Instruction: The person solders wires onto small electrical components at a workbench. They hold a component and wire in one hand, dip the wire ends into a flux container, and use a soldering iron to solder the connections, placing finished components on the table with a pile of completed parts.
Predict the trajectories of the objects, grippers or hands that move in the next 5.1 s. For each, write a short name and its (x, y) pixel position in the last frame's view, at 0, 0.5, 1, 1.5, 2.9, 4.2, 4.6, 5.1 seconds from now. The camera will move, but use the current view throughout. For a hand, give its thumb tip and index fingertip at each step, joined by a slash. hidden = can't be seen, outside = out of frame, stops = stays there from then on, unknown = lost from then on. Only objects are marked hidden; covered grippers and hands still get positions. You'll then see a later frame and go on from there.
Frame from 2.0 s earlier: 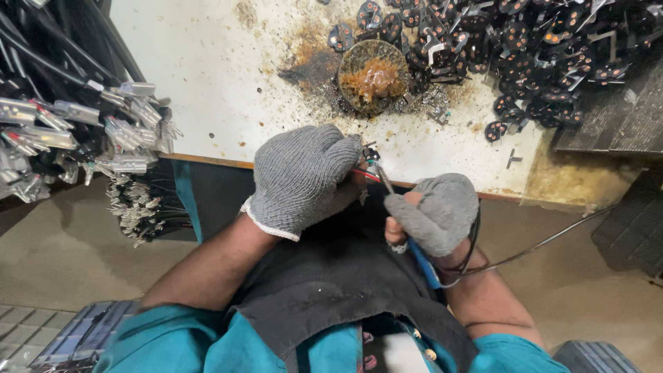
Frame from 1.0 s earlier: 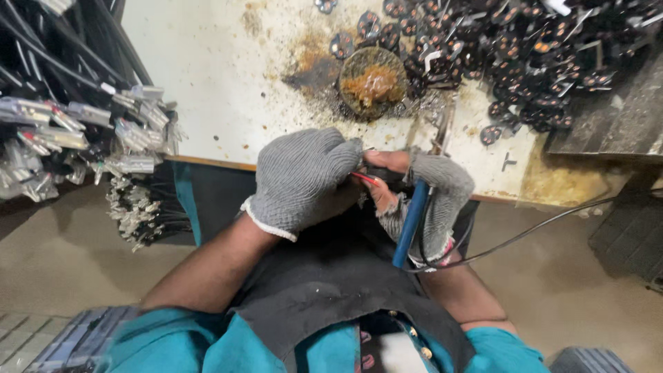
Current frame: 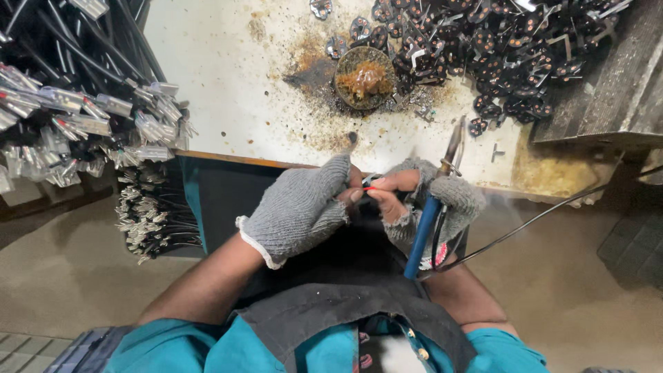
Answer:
blue-handled soldering iron: (435, 197) (432, 199) (450, 178) (442, 141) (438, 148) (403, 166) (402, 162) (406, 167)
black cable with red and green wires: (354, 188) (342, 193) (316, 150) (311, 82) (312, 90) (337, 153) (345, 146) (346, 151)
round black terminal component: (371, 180) (345, 147) (325, 109) (323, 43) (314, 53) (360, 145) stops
left hand: (360, 196)/(352, 186) (364, 207)/(353, 197) (341, 157)/(333, 150) (336, 84)/(321, 82) (335, 90)/(320, 88) (348, 158)/(338, 148) (346, 159)/(343, 141) (355, 151)/(347, 140)
right hand: (374, 190)/(382, 186) (374, 196)/(380, 191) (391, 160)/(397, 161) (388, 119)/(396, 121) (390, 132)/(422, 126) (363, 151)/(370, 141) (371, 155)/(374, 152) (374, 168)/(375, 140)

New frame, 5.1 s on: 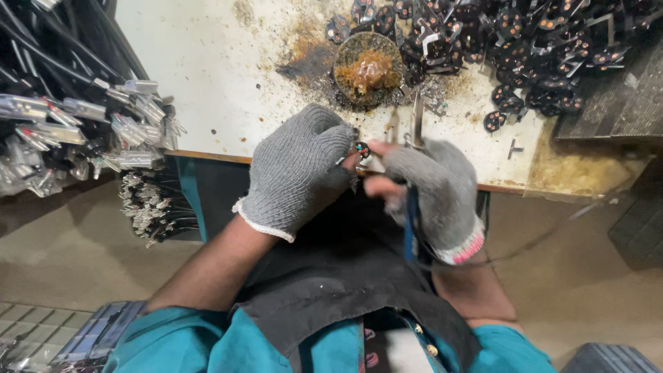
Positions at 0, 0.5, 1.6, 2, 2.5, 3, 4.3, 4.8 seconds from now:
blue-handled soldering iron: (413, 181) (413, 213) (400, 219) (397, 216) (435, 198) (473, 186) (411, 182) (449, 178)
black cable with red and green wires: (346, 157) (345, 148) (343, 149) (341, 150) (348, 155) (347, 158) (340, 152) (335, 176)
round black terminal component: (363, 150) (357, 143) (354, 143) (354, 145) (359, 150) (359, 154) (354, 150) (384, 155)
round black terminal component: hidden hidden hidden hidden hidden (419, 150) (371, 151) (381, 156)
left hand: (356, 157)/(347, 146) (349, 157)/(345, 136) (347, 155)/(343, 136) (348, 159)/(342, 140) (353, 157)/(346, 147) (353, 160)/(344, 149) (345, 160)/(333, 152) (308, 209)/(305, 173)
right hand: (377, 181)/(378, 150) (385, 199)/(390, 186) (378, 194)/(390, 214) (376, 206)/(377, 201) (405, 188)/(423, 185) (441, 149)/(455, 149) (363, 160)/(371, 147) (397, 158)/(398, 136)

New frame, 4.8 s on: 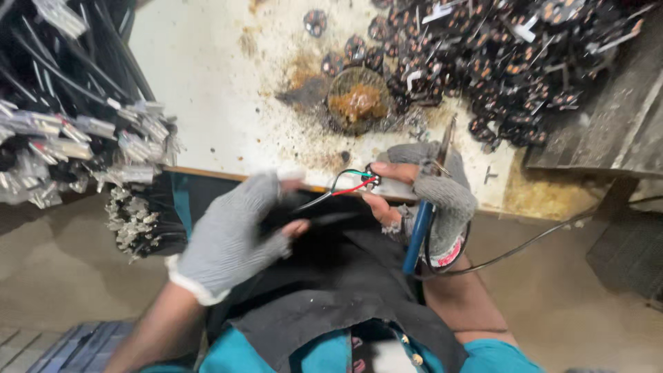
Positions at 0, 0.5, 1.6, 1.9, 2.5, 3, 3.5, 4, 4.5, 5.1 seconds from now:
blue-handled soldering iron: (428, 199) (420, 199) (394, 202) (389, 208) (413, 220) (432, 248) (427, 271) (443, 238) (423, 207) (425, 207)
round black terminal component: (369, 178) (377, 182) (358, 176) (358, 177) (355, 172) stops
black cable with red and green wires: hidden hidden (90, 109) (188, 128) (267, 167) (321, 245) (322, 252) (309, 226) (324, 207) (322, 207)
left hand: (300, 224)/(299, 191) (399, 100)/(428, 60) (116, 128)/(45, 85) (190, 162)/(135, 82) (265, 178)/(252, 172) (313, 267)/(309, 248) (344, 272)/(353, 259) (335, 231)/(327, 225) (347, 211)/(341, 205) (348, 218)/(340, 206)
right hand: (383, 180)/(383, 161) (399, 160)/(398, 171) (356, 192)/(361, 173) (349, 193)/(356, 181) (353, 211)/(372, 177) (363, 239)/(367, 233) (361, 261)/(360, 258) (371, 233)/(377, 223) (362, 205)/(369, 199) (364, 210)/(373, 203)

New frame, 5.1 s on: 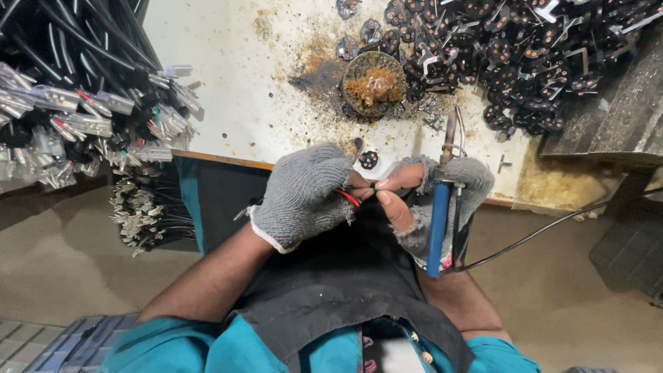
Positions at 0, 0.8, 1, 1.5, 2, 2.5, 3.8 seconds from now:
blue-handled soldering iron: (443, 191) (430, 167) (421, 171) (408, 183) (432, 206) (421, 220) (402, 216)
black cable with red and green wires: (338, 191) (313, 94) (312, 93) (309, 100) (341, 171) (350, 170) (346, 168)
left hand: (365, 201)/(356, 189) (341, 97)/(326, 95) (342, 96)/(326, 94) (341, 106)/(324, 108) (356, 177)/(353, 168) (357, 177)/(355, 163) (353, 179)/(350, 155)
right hand: (381, 195)/(389, 187) (389, 146)/(394, 142) (384, 158)/(386, 140) (365, 174)/(376, 156) (404, 229)/(415, 180) (391, 206)/(399, 194) (377, 210)/(379, 194)

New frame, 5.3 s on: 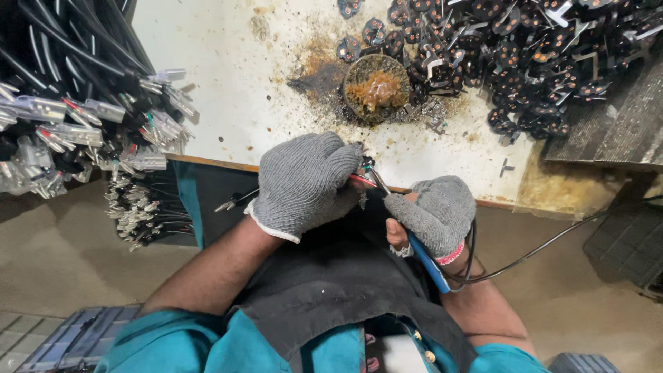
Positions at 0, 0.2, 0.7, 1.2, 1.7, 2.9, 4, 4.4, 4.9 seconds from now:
blue-handled soldering iron: (407, 230) (413, 230) (427, 232) (409, 238) (429, 198) (435, 198) (438, 198) (446, 220) (480, 187)
round black terminal component: (367, 163) (367, 163) (366, 165) (367, 164) (366, 165) (363, 166) (371, 158) (368, 162) (324, 48)
black cable with red and green wires: (348, 177) (348, 177) (346, 180) (346, 180) (348, 179) (345, 184) (339, 195) (346, 205) (307, 109)
left hand: (357, 189)/(354, 164) (357, 187)/(353, 165) (354, 184)/(354, 165) (356, 187)/(352, 164) (357, 188)/(353, 167) (351, 196)/(344, 180) (360, 205)/(359, 194) (367, 219)/(358, 208) (338, 119)/(322, 115)
right hand: (383, 219)/(386, 208) (389, 214)/(395, 203) (397, 220)/(409, 194) (385, 218)/(389, 208) (400, 189)/(405, 178) (374, 184)/(388, 186) (374, 200)/(386, 192) (380, 220)/(390, 214) (422, 163)/(446, 161)

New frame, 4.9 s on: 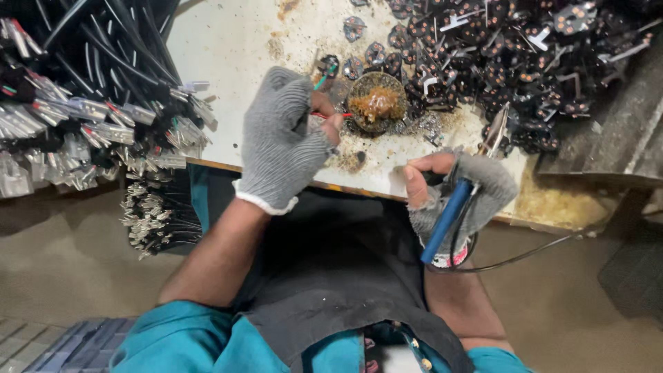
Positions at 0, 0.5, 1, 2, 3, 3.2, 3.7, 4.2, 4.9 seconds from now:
blue-handled soldering iron: (464, 186) (455, 179) (453, 180) (435, 211) (413, 191) (411, 190) (411, 195) (412, 233) (400, 236)
round black terminal component: (328, 65) (335, 68) (335, 69) (361, 175) (371, 170) (370, 169) (372, 171) (367, 172) (366, 168)
black cable with red and green wires: (311, 114) (323, 110) (323, 109) (324, 205) (353, 177) stops
left hand: (338, 124)/(324, 119) (347, 113)/(334, 110) (349, 115)/(335, 109) (347, 230)/(334, 215) (361, 186)/(355, 175) (362, 182)/(355, 168) (363, 181)/(357, 168) (359, 178)/(351, 171) (362, 174)/(354, 164)
right hand: (412, 164)/(434, 163) (401, 159)/(416, 161) (400, 159)/(429, 157) (381, 190)/(398, 173) (370, 182)/(384, 167) (371, 182)/(381, 169) (381, 181)/(383, 170) (381, 229)/(394, 197) (380, 224)/(377, 209)

